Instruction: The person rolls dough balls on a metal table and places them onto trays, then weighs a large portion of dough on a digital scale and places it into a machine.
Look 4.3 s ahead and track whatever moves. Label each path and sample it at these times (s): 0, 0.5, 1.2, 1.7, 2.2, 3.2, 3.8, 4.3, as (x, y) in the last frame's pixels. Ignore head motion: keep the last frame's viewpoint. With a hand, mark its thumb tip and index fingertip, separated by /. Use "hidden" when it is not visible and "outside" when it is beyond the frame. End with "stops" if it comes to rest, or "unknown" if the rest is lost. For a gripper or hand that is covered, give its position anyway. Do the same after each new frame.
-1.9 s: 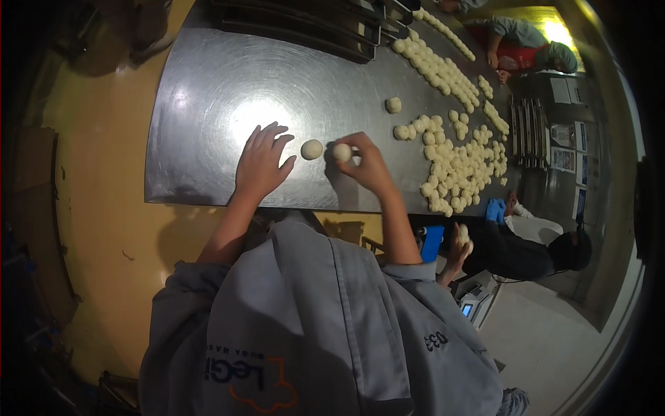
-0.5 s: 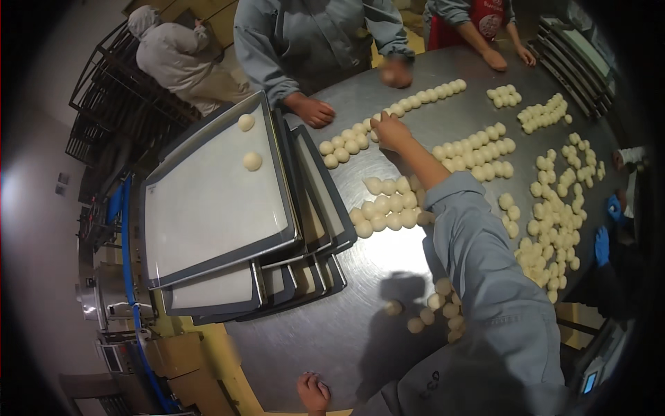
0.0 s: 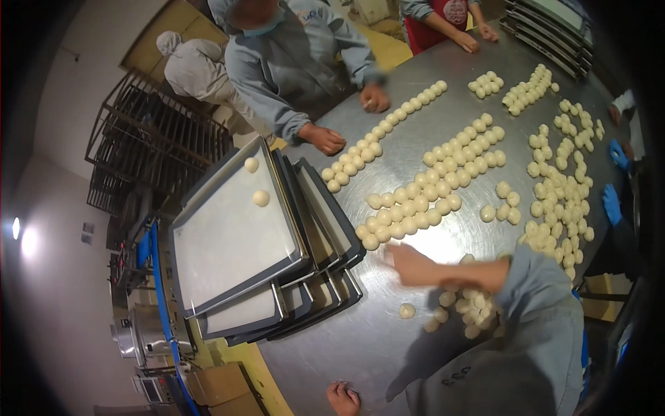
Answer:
dough ball: hidden (380, 333) hidden hidden hidden hidden (375, 365) hidden
dough ball: hidden hidden hidden hidden hidden hidden (410, 357) (425, 371)
left hand: (353, 391)/(347, 384) (354, 366)/(354, 353) (400, 388)/(399, 384) (375, 379)/(376, 373) (359, 386)/(358, 383) (377, 387)/(376, 385) (382, 367)/(379, 365) (392, 376)/(376, 366)
right hand: (394, 280)/(372, 259) (376, 338)/(373, 328) (400, 358)/(403, 353) (395, 372)/(392, 362) (427, 356)/(426, 345) (420, 373)/(420, 370) (409, 359)/(411, 356) (418, 370)/(419, 361)

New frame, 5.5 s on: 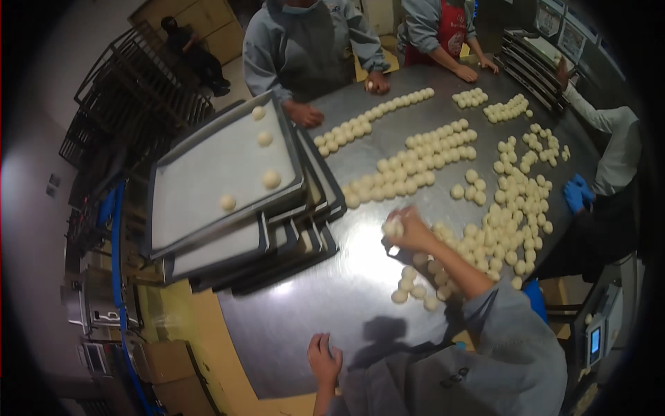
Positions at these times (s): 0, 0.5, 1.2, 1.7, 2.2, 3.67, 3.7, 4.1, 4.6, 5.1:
dough ball: (391, 229) (373, 129) hidden hidden hidden hidden hidden hidden hidden hidden
dough ball: (398, 228) (379, 125) hidden hidden hidden hidden hidden hidden hidden hidden
dough ball: hidden hidden (329, 343) (313, 353) (333, 338) hidden hidden (329, 344) (327, 343) (339, 312)
dough ball: hidden hidden hidden (391, 338) (361, 324) hidden hidden (389, 327) (337, 337) (349, 311)
left hand: (335, 348)/(327, 335) (331, 355)/(323, 343) (335, 341)/(325, 328) (321, 347)/(309, 338) (339, 340)/(337, 338) (343, 345)/(341, 340) (339, 348)/(336, 344) (341, 348)/(327, 332) (335, 347)/(313, 326) (308, 348)/(292, 337)
right hand: (387, 242)/(388, 219) (377, 134)/(374, 121) (380, 293)/(388, 287) (379, 338)/(371, 324) (366, 329)/(365, 325) (369, 329)/(371, 328) (377, 330)/(379, 330) (386, 332)/(390, 314) (347, 344)/(329, 327) (344, 321)/(338, 305)

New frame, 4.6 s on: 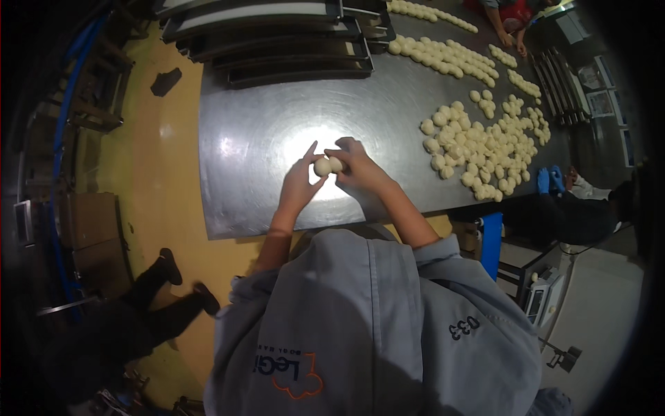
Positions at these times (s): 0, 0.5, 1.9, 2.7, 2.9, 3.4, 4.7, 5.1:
dough ball: (322, 167) (349, 134) hidden hidden hidden hidden hidden hidden
dough ball: (336, 164) (360, 137) hidden hidden hidden hidden hidden hidden
dough ball: hidden hidden hidden (291, 185) (331, 181) hidden (326, 152) (326, 161)
dough ball: hidden hidden hidden (393, 194) (345, 189) hidden (372, 146) (380, 157)
left hand: (327, 177)/(315, 141) (291, 174)/(280, 152) (286, 177)/(276, 157) (300, 186)/(293, 167) (330, 183)/(329, 170) (315, 185)/(314, 181) (331, 156)/(331, 150) (341, 170)/(341, 165)
right hand: (342, 177)/(331, 149) (353, 145)/(350, 127) (414, 130)/(415, 126) (382, 174)/(390, 166) (349, 191)/(352, 172) (385, 185)/(386, 182) (370, 154)/(375, 149) (360, 168)/(362, 164)

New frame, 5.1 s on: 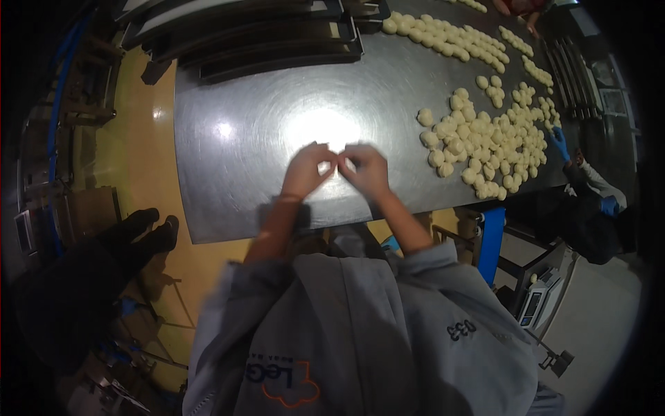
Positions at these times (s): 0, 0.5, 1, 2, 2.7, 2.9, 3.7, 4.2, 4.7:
dough ball: (310, 157) (310, 168) (309, 166) (476, 26) (460, 0) (460, 0) hidden hidden hidden
dough ball: (370, 151) (379, 165) (325, 162) (481, 32) (465, 2) (465, 2) hidden hidden hidden
left hand: (327, 166)/(327, 161) (325, 176)/(312, 139) (315, 173)/(298, 134) (285, 177)/(269, 154) (279, 185)/(262, 163) (281, 177)/(265, 154) (326, 150)/(326, 143) (306, 200)/(304, 185) (287, 175)/(288, 168)
right hand: (348, 163)/(351, 159) (368, 170)/(374, 149) (329, 172)/(324, 152) (469, 30)/(473, 22) (446, 35)/(446, 18) (411, 145)/(406, 133) (342, 172)/(332, 142) (345, 205)/(344, 189) (379, 173)/(382, 164)

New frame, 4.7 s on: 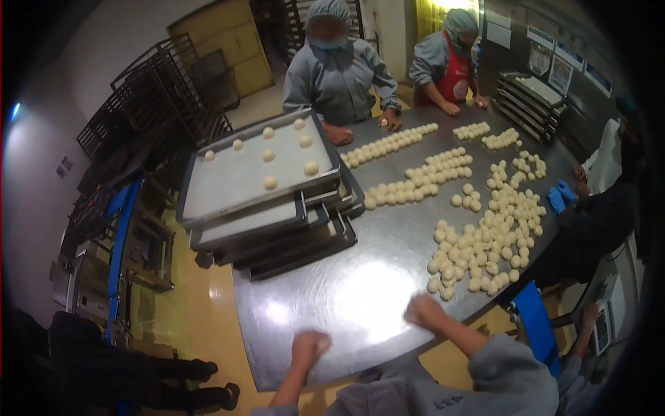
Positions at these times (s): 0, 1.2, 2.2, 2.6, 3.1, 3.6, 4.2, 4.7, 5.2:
dough ball: hidden (335, 314) (350, 324) (347, 324) (397, 248) (432, 181) (427, 138) (427, 131) hidden
dough ball: hidden (400, 286) (407, 304) (375, 303) (412, 238) (438, 181) (435, 150) (432, 130) hidden
left hand: (333, 339)/(332, 334) (341, 316)/(337, 313) (364, 327)/(348, 306) (357, 328)/(330, 305) (332, 332)/(307, 320) (331, 339)/(318, 325) (323, 347)/(312, 336) (325, 347)/(315, 338) (336, 328)/(327, 315)
right hand: (403, 319)/(404, 311) (396, 295)/(397, 289) (404, 309)/(407, 291) (377, 312)/(373, 298) (357, 334)/(349, 321) (429, 193)/(433, 182) (430, 146)/(425, 135) (425, 285)/(415, 272) (436, 258)/(437, 261)

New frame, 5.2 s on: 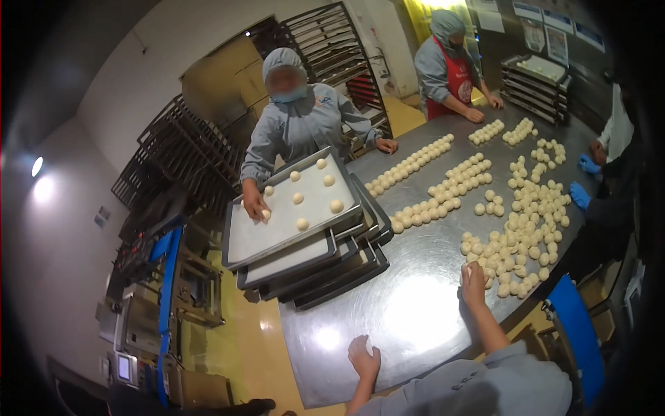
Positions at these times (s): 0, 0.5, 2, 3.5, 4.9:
dough ball: (369, 346) (370, 346) (377, 345) (381, 355) (390, 341)
dough ball: (467, 271) (428, 322) hidden (436, 333) (400, 335)
left hand: (375, 347)/(365, 336) (376, 341)/(376, 340) (387, 342)/(383, 338) (386, 348)/(382, 344) (392, 349)/(376, 333)
right hand: (462, 270)/(464, 273) (420, 330)/(420, 323) (425, 314)/(418, 302) (427, 334)/(427, 326) (404, 339)/(390, 331)

